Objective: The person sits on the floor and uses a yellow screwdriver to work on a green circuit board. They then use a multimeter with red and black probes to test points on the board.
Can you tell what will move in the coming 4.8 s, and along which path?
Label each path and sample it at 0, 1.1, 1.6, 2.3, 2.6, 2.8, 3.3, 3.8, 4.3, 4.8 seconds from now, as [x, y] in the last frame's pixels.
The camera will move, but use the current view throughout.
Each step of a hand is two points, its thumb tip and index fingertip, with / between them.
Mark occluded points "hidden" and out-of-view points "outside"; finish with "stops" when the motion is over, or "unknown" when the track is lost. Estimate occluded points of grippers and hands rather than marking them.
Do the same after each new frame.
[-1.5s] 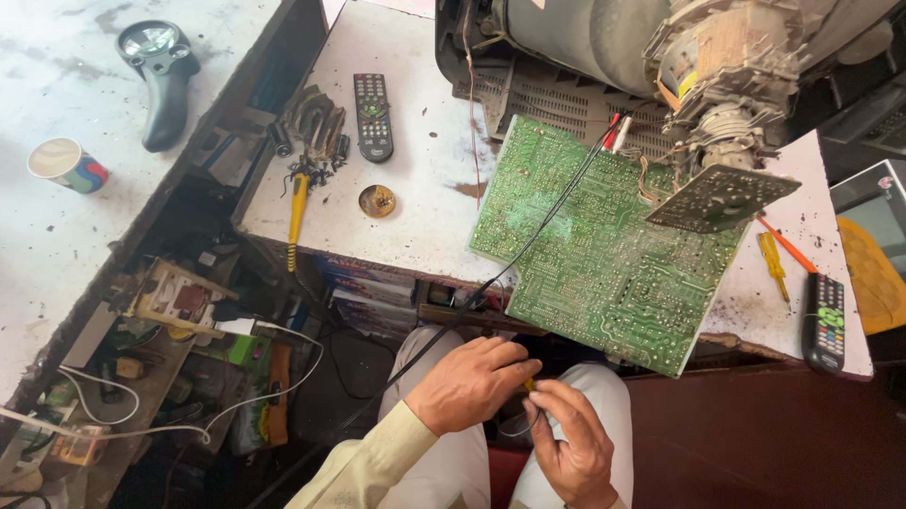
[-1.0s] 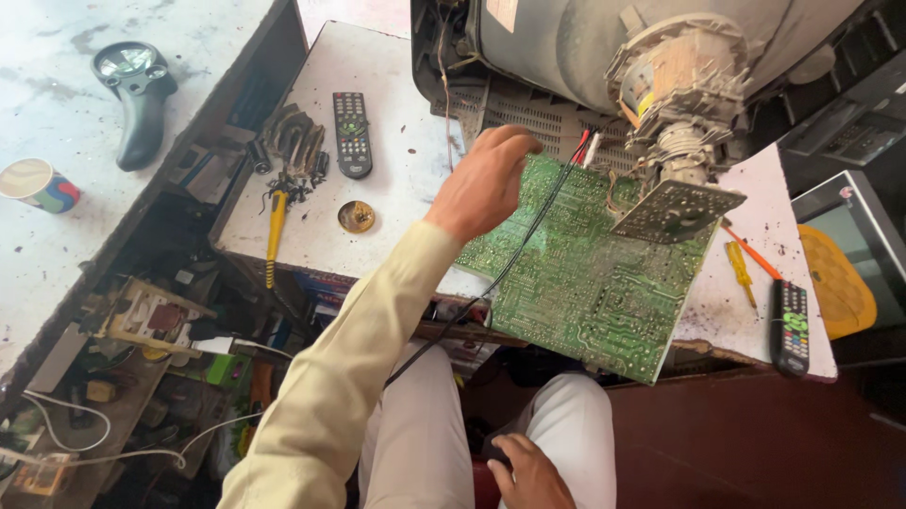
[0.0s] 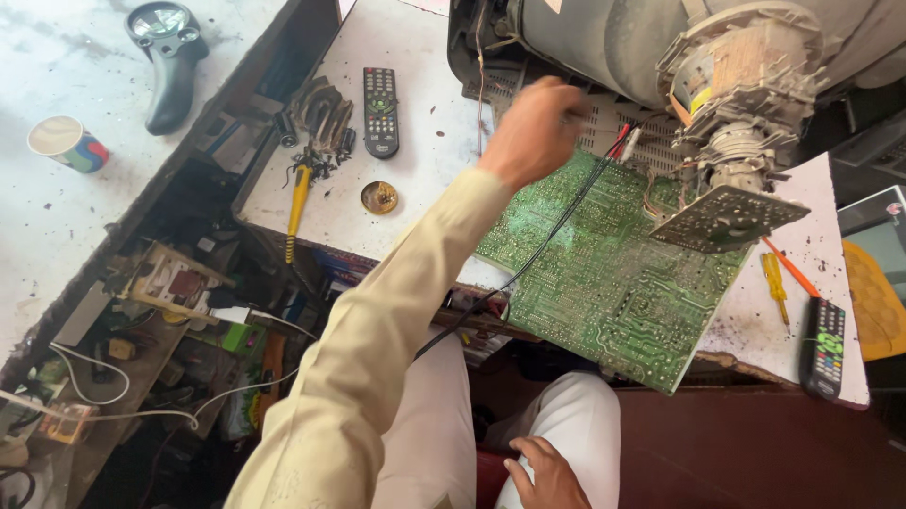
yellow screwdriver: [774, 283] [774, 283] [774, 283] [788, 278] [848, 372] [601, 378] [596, 339] [510, 280] [503, 279] [500, 278]
large green circuit board: [612, 263] [611, 263] [587, 254] [622, 252] [613, 253] stops
left hand: [572, 126]/[578, 116] [506, 237]/[502, 220] [484, 250]/[476, 217] [471, 219]/[488, 215] [463, 248]/[462, 237] [532, 364]/[531, 351] [443, 269]/[451, 271] [484, 241]/[488, 234] stops
right hand: [510, 463]/[514, 439] [501, 466]/[504, 442] [508, 437]/[513, 435] [786, 307]/[792, 314] [813, 357]/[803, 370] [564, 376]/[570, 367] [578, 327]/[581, 330] [513, 262]/[523, 259] stops

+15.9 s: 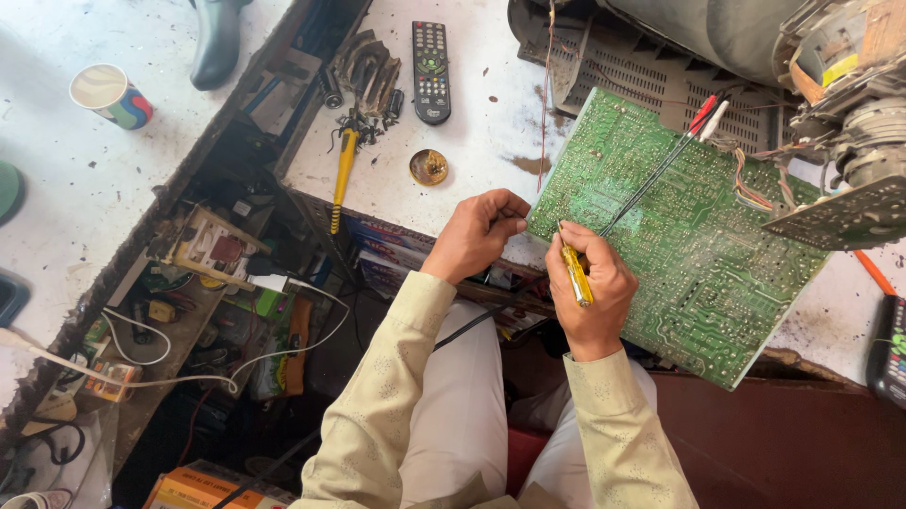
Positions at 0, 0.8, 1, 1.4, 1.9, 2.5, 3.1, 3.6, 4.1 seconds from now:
yellow screwdriver: [575, 270] [575, 260] [573, 259] [573, 259] [576, 259] [591, 268] [613, 301] [592, 294] [594, 264]
right hand: [556, 235]/[567, 233] [555, 227]/[566, 224] [554, 227]/[565, 224] [555, 227]/[566, 224] [559, 225]/[571, 221] [570, 231]/[582, 228] [584, 266]/[592, 265] [568, 261]/[578, 256] [573, 232]/[585, 224]

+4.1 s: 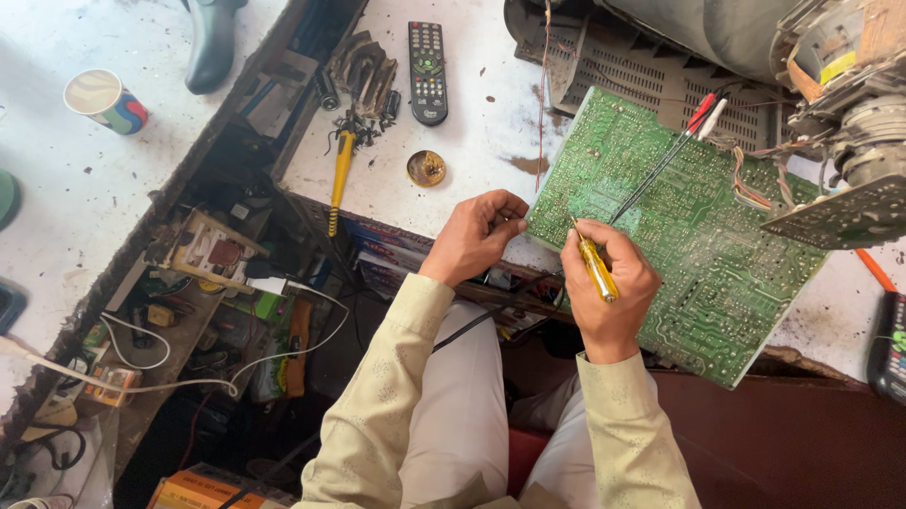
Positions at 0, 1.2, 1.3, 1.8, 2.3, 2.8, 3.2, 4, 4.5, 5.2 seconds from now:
yellow screwdriver: [595, 263] [588, 252] [587, 252] [583, 251] [585, 253] [588, 257] [606, 264] [614, 239] [545, 338] [481, 427]
right hand: [572, 231]/[584, 223] [568, 219]/[580, 215] [567, 219]/[578, 215] [564, 219]/[574, 215] [566, 220]/[576, 216] [568, 222]/[580, 218] [585, 227]/[597, 222] [595, 207]/[606, 201] [522, 308]/[529, 295] [465, 416]/[465, 401]

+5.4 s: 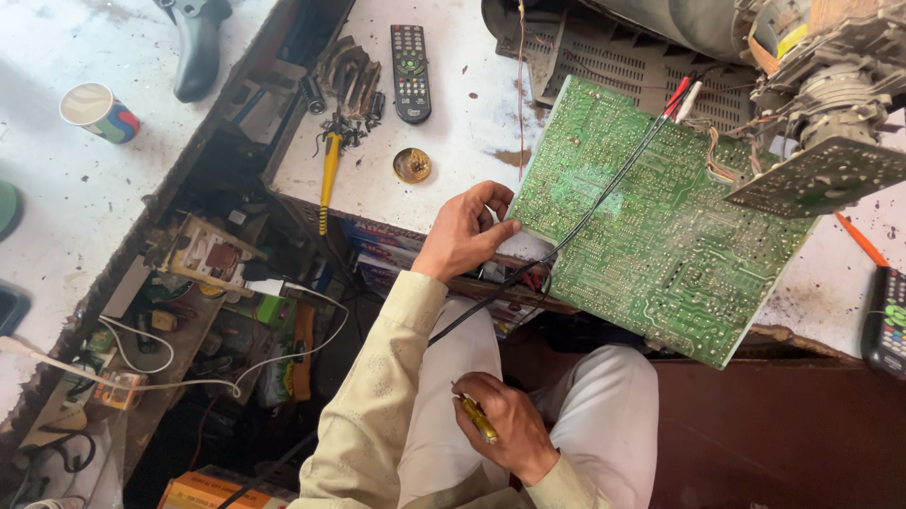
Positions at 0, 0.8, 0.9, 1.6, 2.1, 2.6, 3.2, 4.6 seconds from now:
yellow screwdriver: [476, 414] [474, 420] [474, 420] [477, 416] [479, 411] [510, 380] [569, 244] [571, 248]
right hand: [459, 406]/[460, 391] [459, 414]/[459, 400] [460, 413]/[459, 400] [462, 410]/[461, 394] [463, 404]/[463, 385] [491, 364]/[496, 350] [546, 214]/[557, 209] [550, 216]/[559, 211]

